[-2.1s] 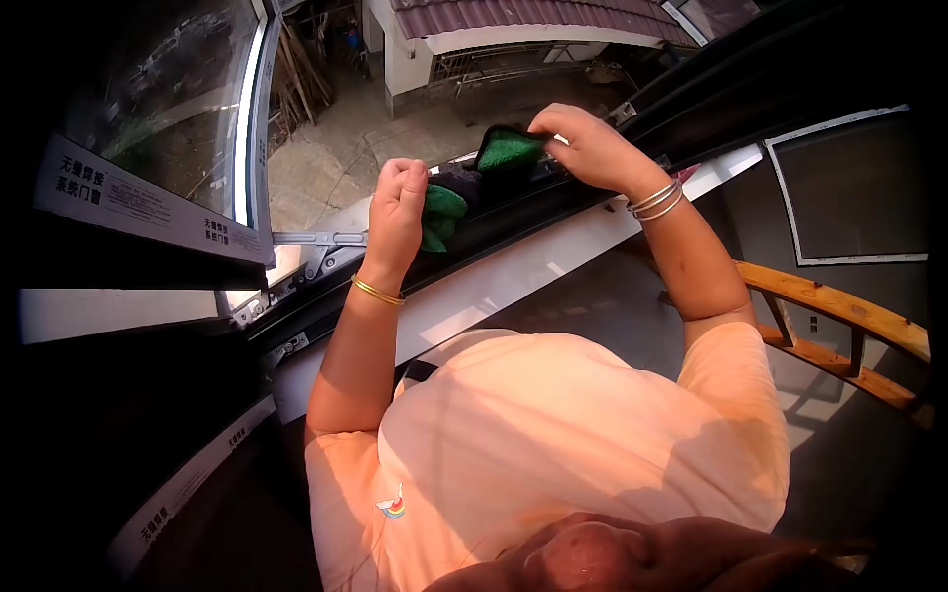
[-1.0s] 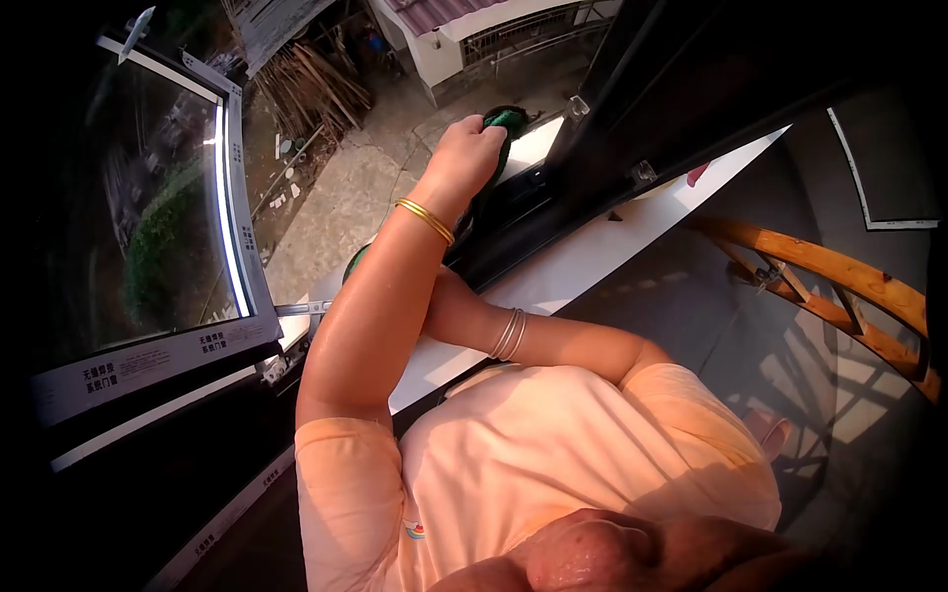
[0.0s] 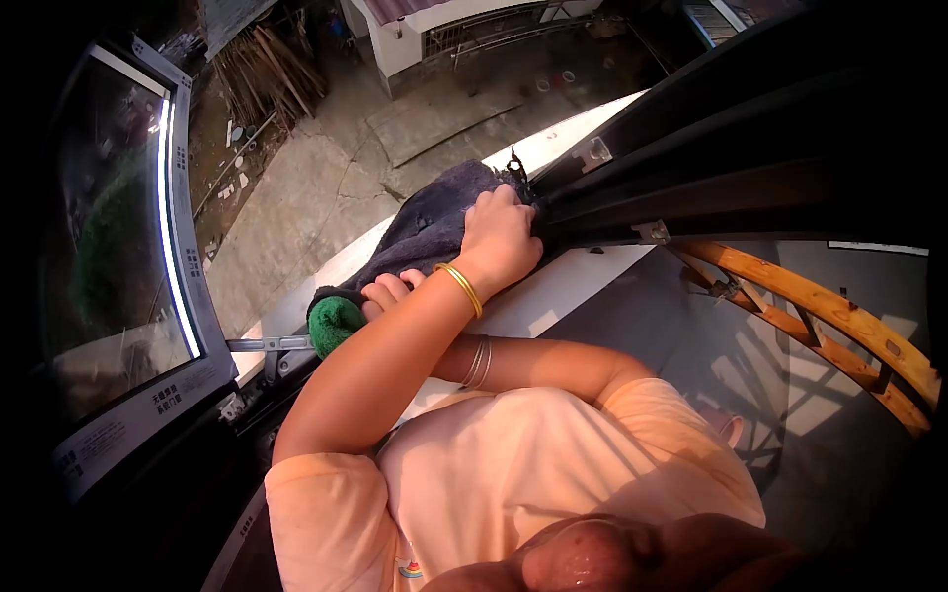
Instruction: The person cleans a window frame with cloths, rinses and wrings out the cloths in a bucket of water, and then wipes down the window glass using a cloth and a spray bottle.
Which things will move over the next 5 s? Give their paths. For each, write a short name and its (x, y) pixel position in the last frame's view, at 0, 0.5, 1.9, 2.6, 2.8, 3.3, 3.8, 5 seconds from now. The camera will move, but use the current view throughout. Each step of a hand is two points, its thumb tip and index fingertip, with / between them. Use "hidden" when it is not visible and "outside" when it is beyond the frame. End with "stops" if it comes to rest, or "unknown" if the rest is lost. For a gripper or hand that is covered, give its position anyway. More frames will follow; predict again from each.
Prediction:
green and dark gray cleaning cloth: (418, 237) (416, 241) hidden hidden hidden hidden hidden (408, 259)

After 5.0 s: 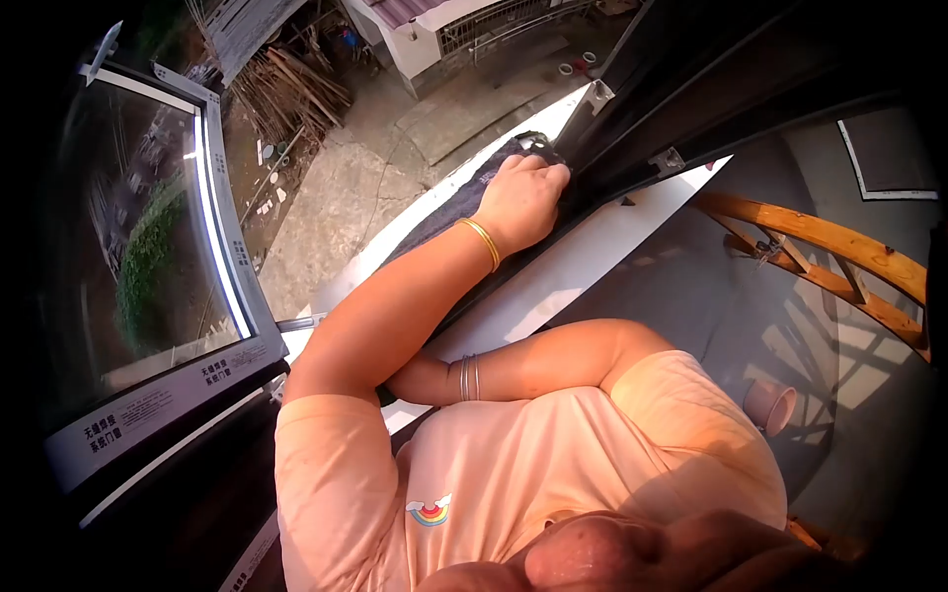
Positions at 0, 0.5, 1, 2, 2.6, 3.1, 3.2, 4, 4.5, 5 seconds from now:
green and dark gray cleaning cloth: (444, 219) (402, 239) (413, 216) (431, 220) (421, 225) (418, 219) (419, 219) (495, 272) (509, 262) (488, 261)
left hand: (550, 202)/(558, 187) (503, 230)/(510, 218) (522, 196)/(531, 173) (548, 209)/(557, 172) (561, 201)/(555, 176) (553, 186)/(555, 174) (551, 185)/(554, 172) (541, 191)/(554, 172) (540, 191)/(555, 172) (467, 227)/(471, 228)
right hand: (361, 363)/(346, 347) (350, 392)/(338, 388) (356, 369)/(337, 364) (395, 368)/(376, 362) (395, 373)/(373, 361) (398, 355)/(371, 342) (396, 347)/(370, 340) (567, 220)/(531, 222) (605, 200)/(569, 196) (597, 208)/(560, 208)

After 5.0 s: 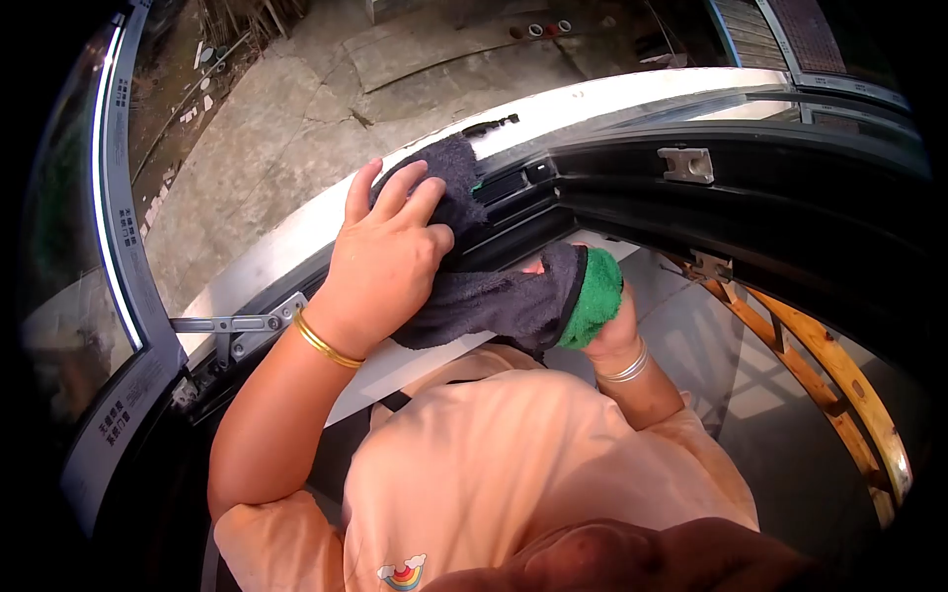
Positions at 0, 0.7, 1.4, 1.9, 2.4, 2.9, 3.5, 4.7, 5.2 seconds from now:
green and dark gray cleaning cloth: (452, 300) (419, 230) (482, 291) (494, 287) (493, 279) (505, 292) (533, 299) (487, 251) (613, 378)
left hand: (431, 249)/(434, 247) (546, 213)/(560, 170) (515, 140)/(535, 139) (485, 113)/(496, 130) (489, 131)/(499, 131) (564, 193)/(552, 182) (632, 200)/(636, 174) (677, 230)/(701, 197) (866, 210)/(859, 200)
right hand: (599, 260)/(557, 251) (622, 286)/(576, 274) (629, 280)/(582, 274) (629, 276)/(592, 267) unknown

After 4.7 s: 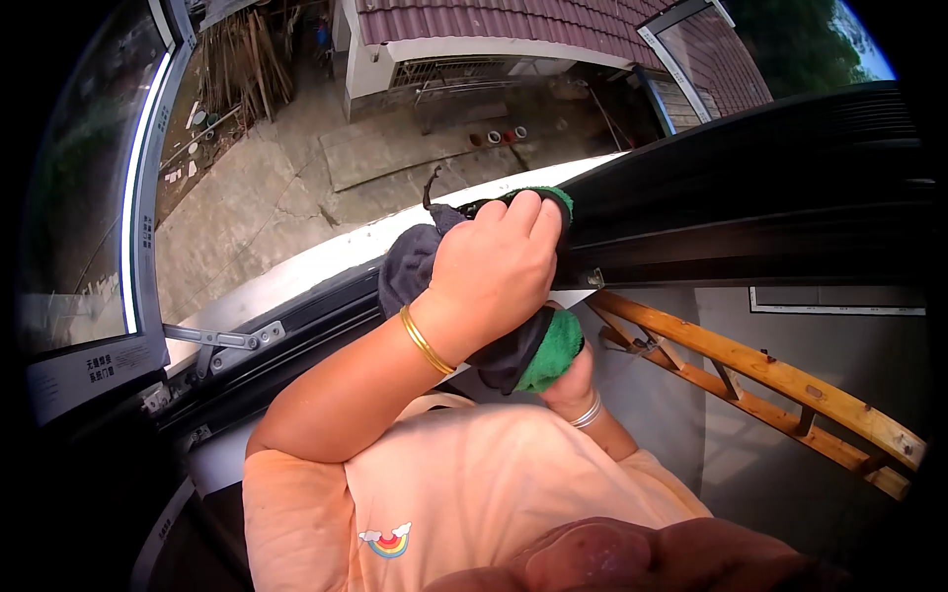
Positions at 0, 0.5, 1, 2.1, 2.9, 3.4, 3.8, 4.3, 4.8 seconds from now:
green and dark gray cleaning cloth: (418, 274) (507, 353) (639, 454) (439, 373) (185, 453) (203, 342) (283, 346) (279, 333) (276, 351)
left hand: (538, 245)/(547, 217) (639, 172)/(646, 174) unknown
right hand: (569, 317)/(534, 303) (597, 358)/(561, 347) (679, 462)/(671, 444) (580, 357)/(534, 356) (343, 314)/(311, 209) (304, 209)/(291, 204) (333, 305)/(330, 283) (318, 295)/(331, 280) (314, 300)/(321, 285)

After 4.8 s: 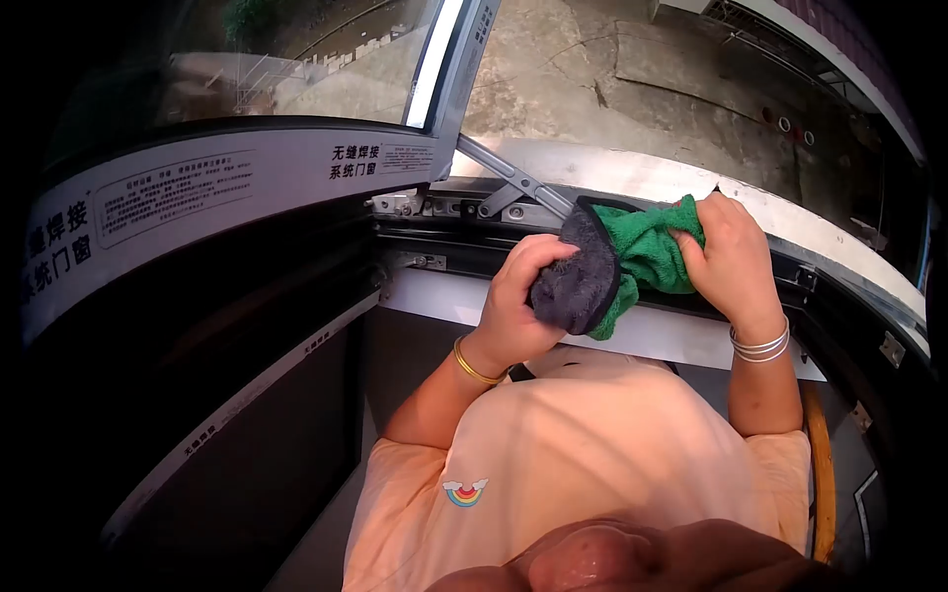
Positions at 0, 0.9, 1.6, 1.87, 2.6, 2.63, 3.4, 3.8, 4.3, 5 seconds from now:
green and dark gray cleaning cloth: (619, 259) (371, 377) (393, 375) (399, 376) (527, 375) (546, 380) (667, 549) outside (518, 485) (485, 396)
left hand: (578, 304)/(566, 249) (345, 423)/(336, 391) (393, 424)/(365, 381) (389, 418)/(368, 381) (481, 412)/(485, 373) (504, 413)/(512, 374) outside outside (466, 442)/(514, 431) (442, 424)/(459, 391)
right hand: (685, 235)/(702, 227) (384, 296)/(375, 279) (395, 284)/(374, 266) (406, 285)/(405, 281) (607, 327)/(605, 316) (632, 333)/(634, 321) (760, 481)/(759, 423) (528, 562)/(583, 574) (583, 533)/(555, 528) (542, 359)/(536, 341)

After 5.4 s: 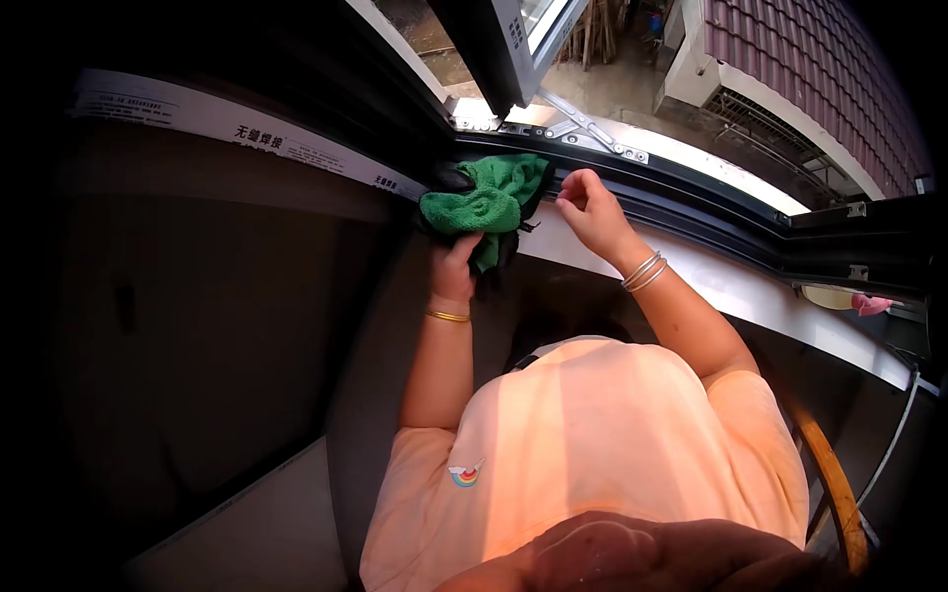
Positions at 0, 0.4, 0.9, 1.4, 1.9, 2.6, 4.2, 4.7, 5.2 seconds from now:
green and dark gray cleaning cloth: (486, 204) (465, 200) (536, 194) (764, 260) (768, 264) (735, 246) (926, 262) hidden hidden
left hand: (477, 233)/(466, 206) (487, 233)/(461, 197) (551, 219)/(534, 186) (769, 275)/(770, 255) (768, 277)/(773, 260) (730, 247)/(737, 235) unknown
right hand: (561, 201)/(564, 186) (493, 203)/(482, 168) (579, 207)/(581, 188) (773, 284)/(789, 259) (784, 289)/(801, 260) (765, 280)/(774, 259) unknown

